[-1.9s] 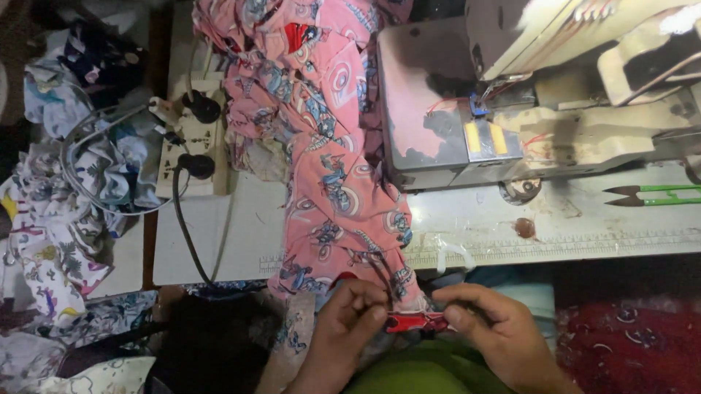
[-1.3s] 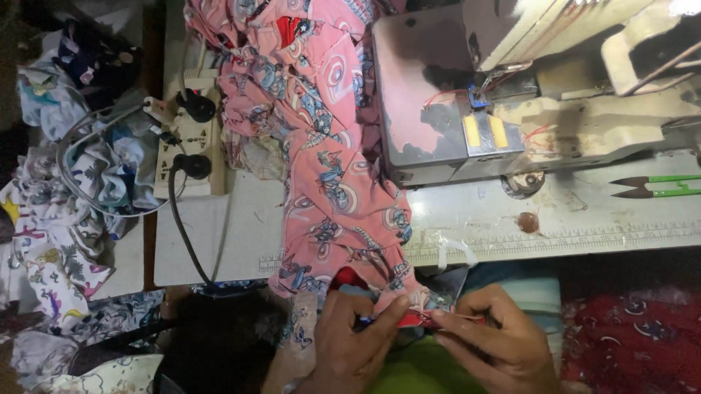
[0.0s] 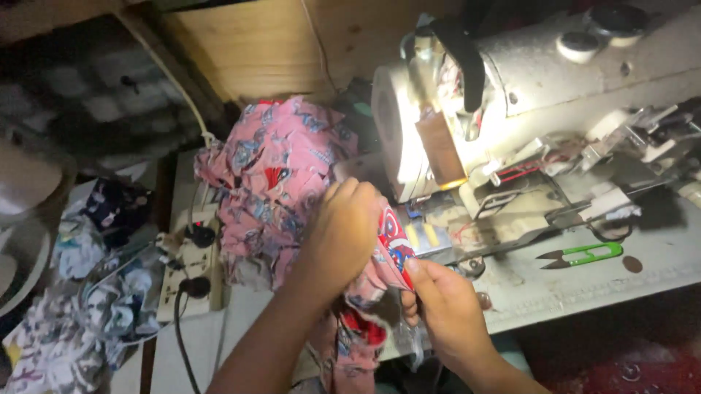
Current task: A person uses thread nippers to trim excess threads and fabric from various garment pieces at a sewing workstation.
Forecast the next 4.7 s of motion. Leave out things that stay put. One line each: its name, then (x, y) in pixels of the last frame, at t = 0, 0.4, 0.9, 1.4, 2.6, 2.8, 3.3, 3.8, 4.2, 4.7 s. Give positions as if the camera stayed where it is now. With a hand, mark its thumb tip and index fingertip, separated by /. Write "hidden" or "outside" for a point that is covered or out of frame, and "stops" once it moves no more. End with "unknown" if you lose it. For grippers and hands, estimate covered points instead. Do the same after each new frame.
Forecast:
pink printed garment with red cuffs: (367, 287) (374, 275) (376, 272) (376, 261) (359, 269) (357, 269) (366, 309) (371, 287) (360, 274) (356, 265)
left hand: (368, 205)/(370, 214) (389, 201)/(384, 186) (398, 180)/(397, 179) (392, 190)/(394, 168) (382, 203)/(379, 215) (383, 202)/(372, 208) (418, 256)/(401, 248) (402, 250)/(389, 236) (388, 226)/(374, 212) (383, 206)/(383, 202)
right hand: (410, 265)/(405, 295) (429, 259)/(421, 288) (428, 259)/(421, 281) (421, 260)/(425, 249) (431, 238)/(418, 234) (434, 239)/(421, 241) (416, 281)/(414, 292) (420, 297)/(417, 307) (415, 275)/(410, 278) (416, 262)/(409, 256)

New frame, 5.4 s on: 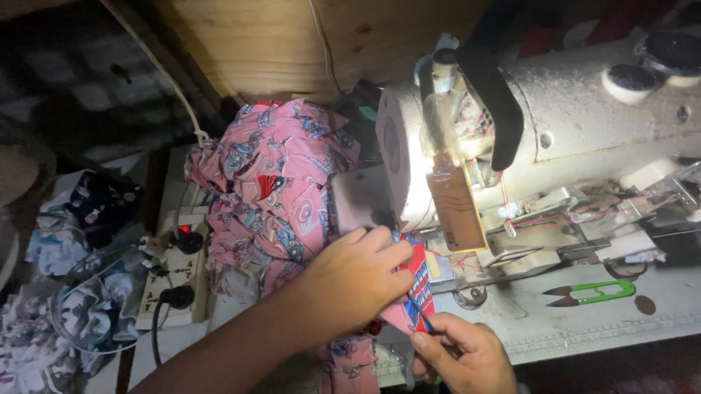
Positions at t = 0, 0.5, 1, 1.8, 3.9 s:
pink printed garment with red cuffs: (359, 341) (359, 318) (362, 327) (367, 318) (368, 334)
left hand: (404, 290)/(390, 287) (395, 265)/(381, 259) (410, 285)/(394, 274) (386, 257)/(383, 266) (411, 224)/(386, 231)
right hand: (414, 337)/(409, 339) (411, 332)/(406, 327) (415, 305)/(411, 286) (423, 319)/(416, 306) outside

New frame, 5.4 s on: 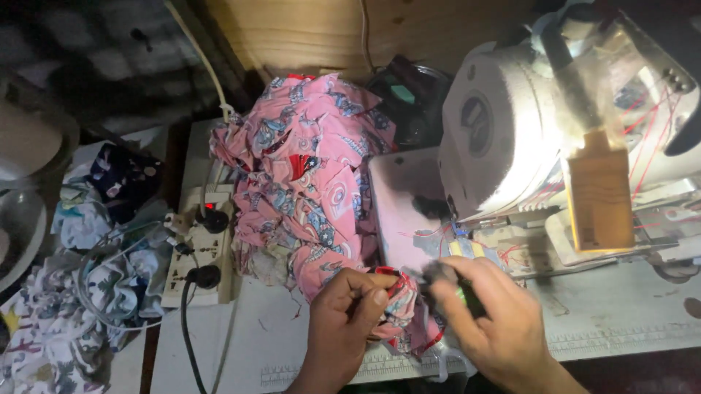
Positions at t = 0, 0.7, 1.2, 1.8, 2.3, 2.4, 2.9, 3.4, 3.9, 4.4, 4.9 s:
pink printed garment with red cuffs: (345, 279) (354, 304) (358, 304) (386, 320) (290, 365) (305, 384) (346, 315) (345, 318) (344, 324) (346, 330) (350, 328)
green thread nippers: (455, 289) (511, 368) (498, 350) (598, 318) (637, 351) (637, 351) (578, 310) (484, 337) (482, 336) outside (586, 323)
left hand: (381, 293)/(376, 301) (477, 353)/(467, 337) (441, 324)/(440, 328) (358, 274)/(359, 266) (62, 358)/(7, 388) (116, 264)/(96, 252) outside/(381, 391) outside outside outside/(433, 393) outside/(447, 384)
right hand: (441, 286)/(439, 266) (459, 354)/(469, 345) (468, 339)/(479, 317) (569, 323)/(569, 307) outside/(390, 372) outside (585, 333)/(582, 301) (464, 339)/(458, 315) (461, 348)/(465, 330) outside (521, 362)/(527, 338)

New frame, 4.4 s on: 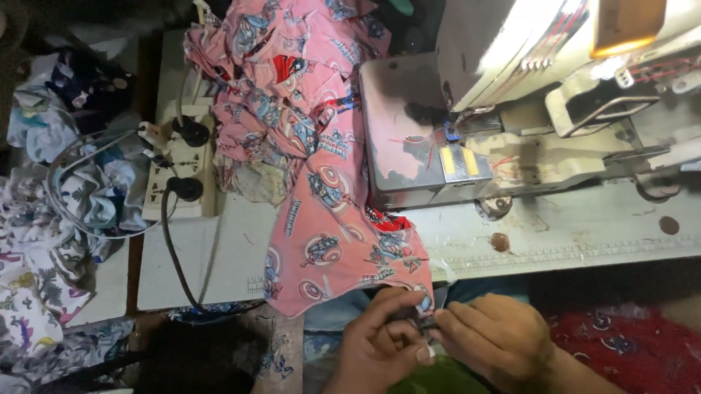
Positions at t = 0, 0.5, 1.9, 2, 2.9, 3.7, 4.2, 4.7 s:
pink printed garment with red cuffs: (334, 239) (338, 239) (338, 197) (341, 196) (345, 198) (346, 187) (346, 166) (399, 173)
green thread nippers: (433, 322) (573, 236) stops
left hand: (426, 343)/(417, 295) (435, 333)/(430, 290) (370, 262)/(379, 269) (379, 269)/(381, 288) (393, 298)/(398, 271) (391, 306)/(403, 292) (427, 122)/(411, 126) (446, 87)/(450, 75)
right hand: (436, 334)/(440, 317) (504, 266)/(512, 244) (474, 272)/(459, 297) (469, 287)/(459, 304) (444, 318)/(440, 283) (464, 299)/(463, 282) (454, 184)/(443, 219) (462, 183)/(447, 223)

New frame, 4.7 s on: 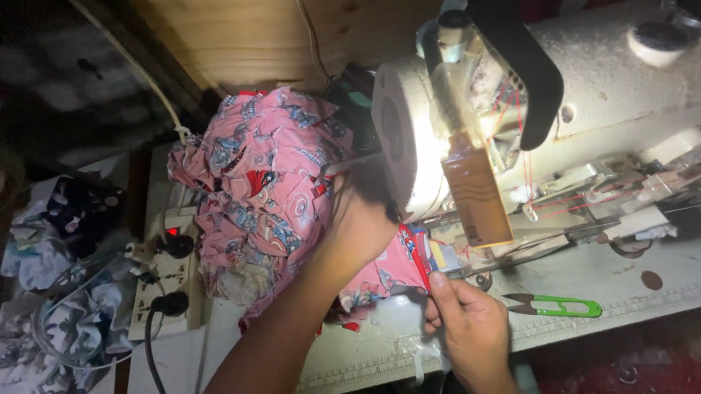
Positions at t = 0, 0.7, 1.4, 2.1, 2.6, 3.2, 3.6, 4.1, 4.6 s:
pink printed garment with red cuffs: (372, 274) (370, 275) (345, 265) (334, 287) (355, 240) (356, 289) (335, 296) (322, 301) (345, 234)
left hand: (403, 191)/(404, 180) (386, 194)/(392, 184) (394, 207)/(394, 204) (389, 219)/(368, 226) (416, 291)/(394, 276) (397, 255)/(385, 228) (387, 238)/(376, 253) (391, 233)/(390, 235) (414, 288)/(402, 282)
right hand: (435, 275)/(428, 316) (426, 286)/(429, 266) (437, 271)/(424, 246) (449, 260)/(433, 244) (422, 324)/(425, 346) (422, 325)/(414, 315) (417, 287)/(405, 265) (421, 283)/(420, 285) (423, 325)/(414, 314)

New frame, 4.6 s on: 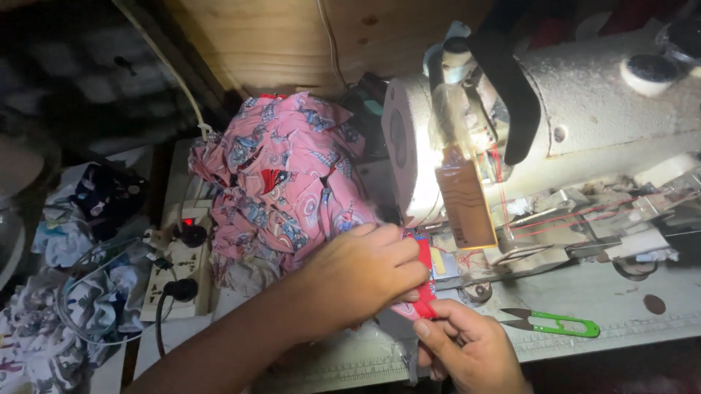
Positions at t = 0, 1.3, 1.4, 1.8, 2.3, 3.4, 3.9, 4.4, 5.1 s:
pink printed garment with red cuffs: (350, 235) (339, 219) (335, 229) (340, 217) (331, 246) (324, 238) (309, 264) (318, 263) (278, 286)
green thread nippers: (553, 323) (553, 323) (553, 323) (553, 323) (553, 323) (553, 323) (553, 323) (553, 323) (476, 298)
left hand: (412, 291)/(401, 284) (413, 267)/(386, 265) (417, 291)/(403, 296) (404, 263)/(384, 262) (442, 278)/(415, 303) (414, 278)/(413, 253) (403, 226)/(388, 228) (375, 197)/(372, 182) (351, 266)/(336, 277)
right hand: (420, 329)/(412, 318) (418, 303)/(411, 285) (419, 308)/(412, 290) (420, 316)/(413, 304) (430, 298)/(418, 288) (433, 297)/(429, 259) unknown

